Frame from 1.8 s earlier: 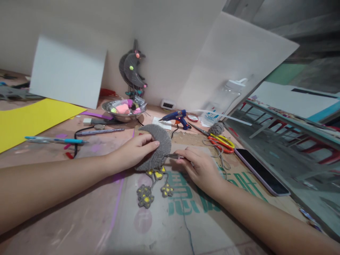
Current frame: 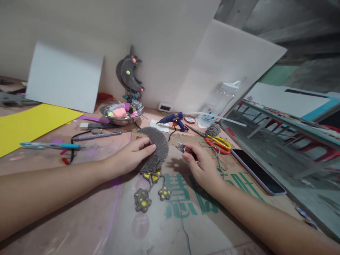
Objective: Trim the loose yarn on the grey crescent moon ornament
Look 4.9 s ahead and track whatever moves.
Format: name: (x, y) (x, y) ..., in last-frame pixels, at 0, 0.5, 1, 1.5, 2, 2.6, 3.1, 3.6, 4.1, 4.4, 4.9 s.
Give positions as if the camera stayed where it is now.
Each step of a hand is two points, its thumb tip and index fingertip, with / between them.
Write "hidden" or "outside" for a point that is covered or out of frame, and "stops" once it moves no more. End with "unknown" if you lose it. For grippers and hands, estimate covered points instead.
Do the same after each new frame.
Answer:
grey yarn crescent moon with yellow charms: (161, 147) (162, 149) (165, 156) stops
small thread snips: (182, 148) (181, 147) (179, 153) stops
left hand: (158, 146)/(155, 153) (159, 148)/(156, 155) (161, 157)/(153, 162) (160, 163)/(152, 168) (160, 164)/(152, 169) (161, 162)/(154, 166) (161, 160)/(153, 164) (161, 162)/(153, 165) stops
right hand: (185, 153)/(181, 147) (184, 152)/(179, 148) (183, 156)/(178, 151) (180, 159)/(177, 152) (180, 159)/(177, 153) (181, 158)/(178, 152) (180, 159)/(177, 154) (179, 159)/(177, 156) (179, 159)/(177, 155) stops

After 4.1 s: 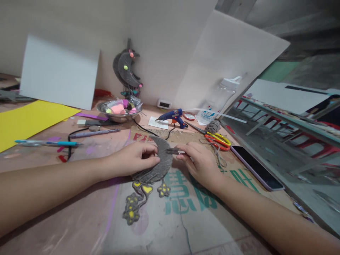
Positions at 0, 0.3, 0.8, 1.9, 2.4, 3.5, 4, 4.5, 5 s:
grey yarn crescent moon with yellow charms: (165, 155) (165, 155) (165, 155) (166, 146) (164, 147) (169, 143) (168, 144) (181, 72) (196, 38)
small thread snips: (176, 152) (176, 152) (178, 151) (180, 154) (179, 158) (186, 150) (187, 150) (182, 145) (181, 147)
left hand: (160, 160)/(151, 164) (160, 160)/(152, 164) (160, 159)/(153, 163) (163, 153)/(155, 160) (163, 162)/(156, 165) (160, 148)/(157, 157) (162, 156)/(162, 159) (176, 92)/(169, 99) (177, 76)/(167, 80)
right hand: (178, 156)/(177, 151) (178, 155)/(176, 152) (180, 155)/(176, 150) (171, 157)/(171, 163) (170, 159)/(169, 164) (176, 151)/(175, 157) (178, 149)/(179, 155) (181, 149)/(177, 141) (180, 151)/(175, 143)

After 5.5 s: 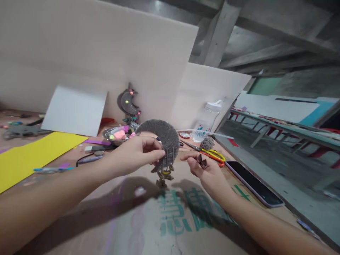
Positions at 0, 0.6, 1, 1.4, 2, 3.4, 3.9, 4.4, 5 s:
grey yarn crescent moon with yellow charms: (169, 140) (177, 157) (174, 148) (173, 147) (174, 147) (173, 146) (173, 147) (173, 146) (175, 146)
small thread snips: (202, 162) (202, 174) (193, 159) (187, 162) (187, 162) (185, 164) (186, 163) (188, 162) (185, 166)
left hand: (166, 153)/(162, 159) (176, 178)/(167, 184) (172, 168)/(162, 174) (172, 168)/(161, 174) (173, 169)/(165, 175) (169, 169)/(159, 174) (172, 169)/(162, 175) (170, 167)/(161, 172) (167, 170)/(159, 175)
right hand: (186, 157)/(182, 161) (184, 166)/(186, 174) (195, 165)/(187, 153) (191, 167)/(188, 159) (192, 166)/(186, 159) (191, 168)/(187, 160) stops

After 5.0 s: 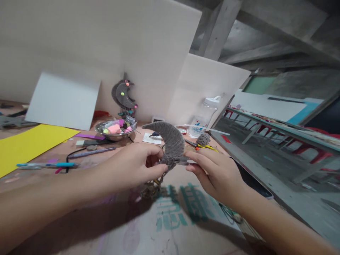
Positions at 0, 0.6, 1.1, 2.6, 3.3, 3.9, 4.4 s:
grey yarn crescent moon with yellow charms: (174, 142) (172, 142) (173, 144) (174, 145) (173, 142) (166, 123) (177, 127)
small thread snips: (183, 161) (184, 162) (190, 159) (180, 165) (200, 150) (186, 130) (200, 131)
left hand: (164, 166)/(156, 171) (165, 167)/(156, 171) (165, 167)/(156, 172) (169, 170)/(160, 175) (169, 163)/(158, 169) (164, 137)/(147, 153) (156, 134)/(161, 138)
right hand: (190, 166)/(185, 157) (190, 165)/(184, 158) (191, 165)/(185, 154) (185, 171)/(183, 166) (195, 153)/(189, 145) (173, 130)/(176, 138) (185, 128)/(190, 140)

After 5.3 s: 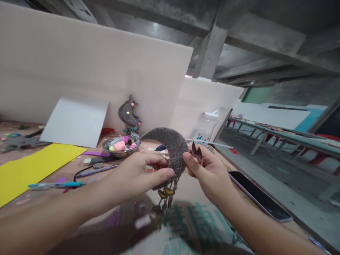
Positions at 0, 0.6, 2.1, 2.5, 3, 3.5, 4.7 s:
grey yarn crescent moon with yellow charms: (177, 149) (172, 144) (171, 141) (173, 143) (175, 145) (169, 151) (171, 142)
small thread snips: (197, 153) (183, 160) (177, 160) (200, 153) (196, 157) (191, 166) (182, 157)
left hand: (173, 170)/(167, 178) (168, 164)/(165, 173) (167, 165)/(157, 175) (168, 163)/(161, 175) (168, 156)/(156, 174) (170, 163)/(160, 171) (166, 163)/(157, 174)
right hand: (183, 154)/(189, 162) (189, 166)/(185, 153) (184, 164)/(183, 161) (188, 156)/(187, 146) (184, 155)/(188, 167) (180, 164)/(181, 170) (187, 160)/(185, 154)

